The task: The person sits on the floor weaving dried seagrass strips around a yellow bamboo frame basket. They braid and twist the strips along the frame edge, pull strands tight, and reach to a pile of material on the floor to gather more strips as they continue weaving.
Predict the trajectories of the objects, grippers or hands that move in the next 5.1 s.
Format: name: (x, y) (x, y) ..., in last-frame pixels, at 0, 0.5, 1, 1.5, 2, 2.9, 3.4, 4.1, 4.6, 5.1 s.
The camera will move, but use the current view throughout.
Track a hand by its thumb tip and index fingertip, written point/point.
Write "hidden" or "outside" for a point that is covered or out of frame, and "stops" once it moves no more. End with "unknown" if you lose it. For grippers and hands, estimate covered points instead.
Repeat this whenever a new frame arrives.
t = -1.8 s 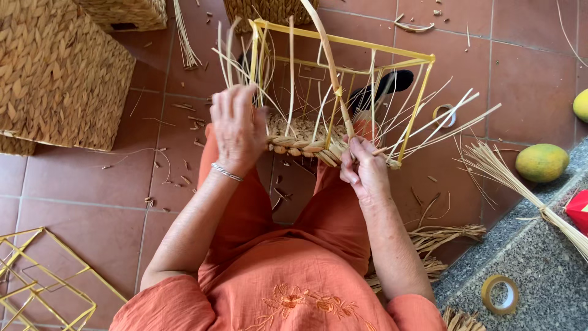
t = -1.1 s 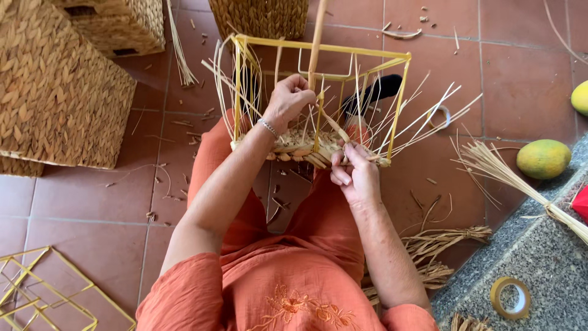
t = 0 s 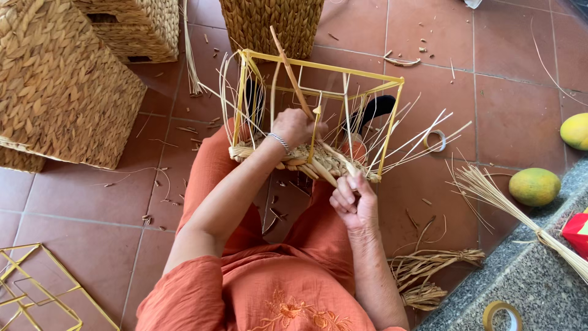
yellow-framed partly woven basket: (312, 120) (313, 115) (313, 108) (314, 111) (307, 103) (311, 110) (311, 108) stops
long tan seagrass strip: (299, 92) (406, 140) (402, 198) hidden hidden hidden hidden hidden hidden hidden
left hand: (324, 127)/(308, 130) (316, 106)/(311, 104) (311, 71)/(310, 73) (304, 115)/(306, 115) (299, 119)/(302, 117) (300, 97)/(304, 84) (299, 94)/(304, 83) (303, 101)/(310, 84) (311, 86)/(301, 86) (313, 78)/(314, 77)
right hand: (364, 172)/(346, 171) (427, 201)/(414, 178) (460, 229)/(437, 221) (347, 147)/(354, 143) (323, 90)/(323, 90) (312, 96)/(307, 98) (309, 94)/(305, 101) (304, 93)/(301, 99) (320, 95)/(314, 98) (316, 93)/(320, 92)

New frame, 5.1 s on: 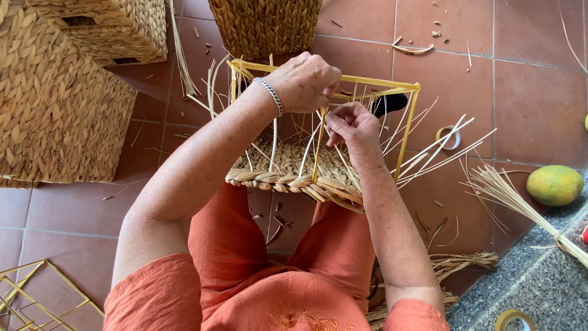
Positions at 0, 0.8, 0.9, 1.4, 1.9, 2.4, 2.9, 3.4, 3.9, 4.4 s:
yellow-framed partly woven basket: (319, 129) (317, 130) (317, 132) (310, 131) (308, 138) (308, 140) (309, 137) (313, 140) (313, 136) (313, 143)
left hand: (323, 96)/(324, 95) (324, 106)/(324, 103) (325, 105)/(325, 103) (309, 165)/(308, 150) (304, 175)/(300, 135) (293, 210)/(310, 190) (301, 220)/(315, 201) (308, 205)/(313, 193) (324, 200)/(331, 190) (326, 203)/(331, 188)
right hand: (327, 115)/(332, 114) (315, 139)/(314, 138) (310, 157)/(311, 141) (338, 215)/(348, 192) (330, 228)/(340, 228) (327, 186)/(326, 179) (315, 184)/(317, 162) (342, 189)/(340, 184) (339, 214)/(346, 203) (348, 201)/(346, 193)

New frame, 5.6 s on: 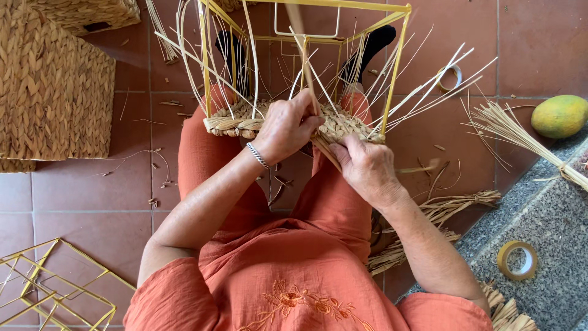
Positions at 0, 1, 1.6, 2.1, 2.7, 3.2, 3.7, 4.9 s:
yellow-framed partly woven basket: (301, 69) (322, 111) (302, 98) (318, 105) (306, 84) (313, 66) stops
wide pale seagrass strip: hidden hidden hidden hidden (493, 234) (267, 210) (279, 200) (425, 89)
left hand: (321, 118)/(313, 112) (274, 123)/(275, 122) (242, 107)/(246, 106) (269, 113)/(268, 118) (311, 130)/(311, 119) (321, 144)/(324, 137) (328, 132)/(326, 127) (335, 118)/(342, 98)
right hand: (333, 147)/(344, 145) (494, 325)/(495, 329) outside (461, 326)/outside (485, 186)/(489, 186) (339, 131)/(347, 130) (337, 126)/(347, 120) (368, 119)/(369, 116)

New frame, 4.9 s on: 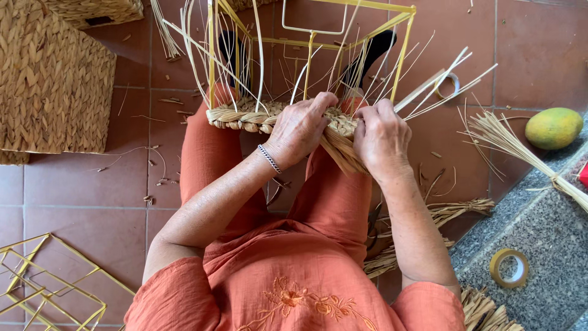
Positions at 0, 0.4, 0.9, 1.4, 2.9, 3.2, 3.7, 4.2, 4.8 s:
wide pale seagrass strip: (418, 92) (377, 64) (348, 65) (402, 72) hidden hidden hidden hidden hidden
left hand: (325, 118)/(332, 98) (332, 122)/(336, 117) (345, 124)/(340, 122) (331, 128)/(346, 123) (333, 145)/(335, 136) (332, 138)/(327, 132) (336, 117)/(335, 114) (338, 124)/(333, 116) (338, 124)/(345, 84)
right hand: (359, 122)/(361, 119) (345, 111)/(350, 111) (333, 165)/(345, 157) (350, 159)/(355, 144) (350, 131)/(356, 125) (342, 132)/(361, 133) (345, 146)/(359, 154) (344, 168)/(364, 156) (382, 149)/(387, 132)

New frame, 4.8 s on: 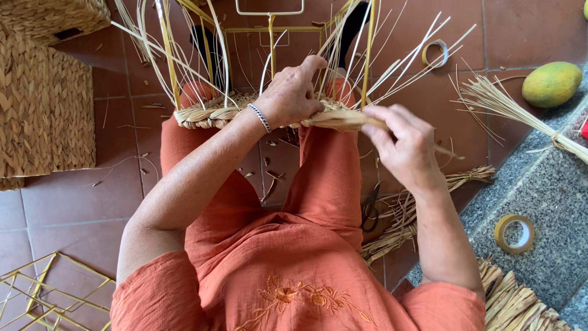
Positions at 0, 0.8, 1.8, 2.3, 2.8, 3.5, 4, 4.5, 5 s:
left hand: (319, 106)/(321, 64) (326, 120)/(337, 103) (331, 120)/(326, 110) (339, 105)/(324, 98) (335, 100)/(331, 73) (283, 89)/(279, 68) (300, 88)/(299, 64) (295, 71)/(294, 72) (292, 75)/(293, 76)
right hand: (364, 127)/(366, 109) (368, 98)/(377, 89) (357, 111)/(366, 101) (343, 127)/(355, 126) (352, 112)/(359, 109) (351, 102)/(356, 95) (340, 108)/(356, 96) (355, 117)/(372, 111) (321, 94)/(317, 90)

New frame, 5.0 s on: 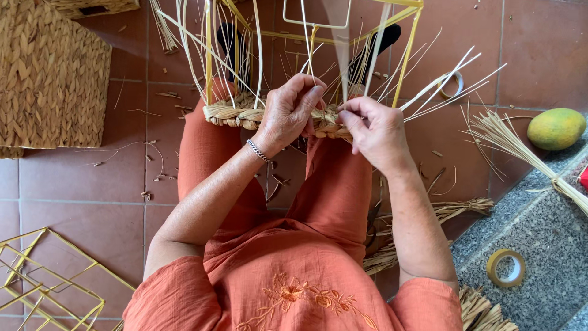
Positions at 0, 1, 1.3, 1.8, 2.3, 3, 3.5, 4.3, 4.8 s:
thin pale reed: hidden (372, 71) (414, 83) (474, 82) (416, 65) (457, 56) (493, 63) (382, 19) (366, 39)
left hand: (320, 91)/(320, 92) (312, 87)/(313, 93) (322, 97)/(320, 102) (318, 88)/(322, 92) (326, 104)/(320, 108) (331, 100)/(327, 95) (333, 101)/(326, 98) (335, 134)/(342, 119) (334, 143)/(334, 135)
right hand: (345, 113)/(341, 109) (380, 114)/(376, 119) (411, 112)/(404, 122) (382, 121)/(372, 115) (387, 119)/(381, 121) (429, 119)/(422, 120) (436, 128)/(425, 131) (358, 50)/(355, 46) (356, 49)/(354, 44)

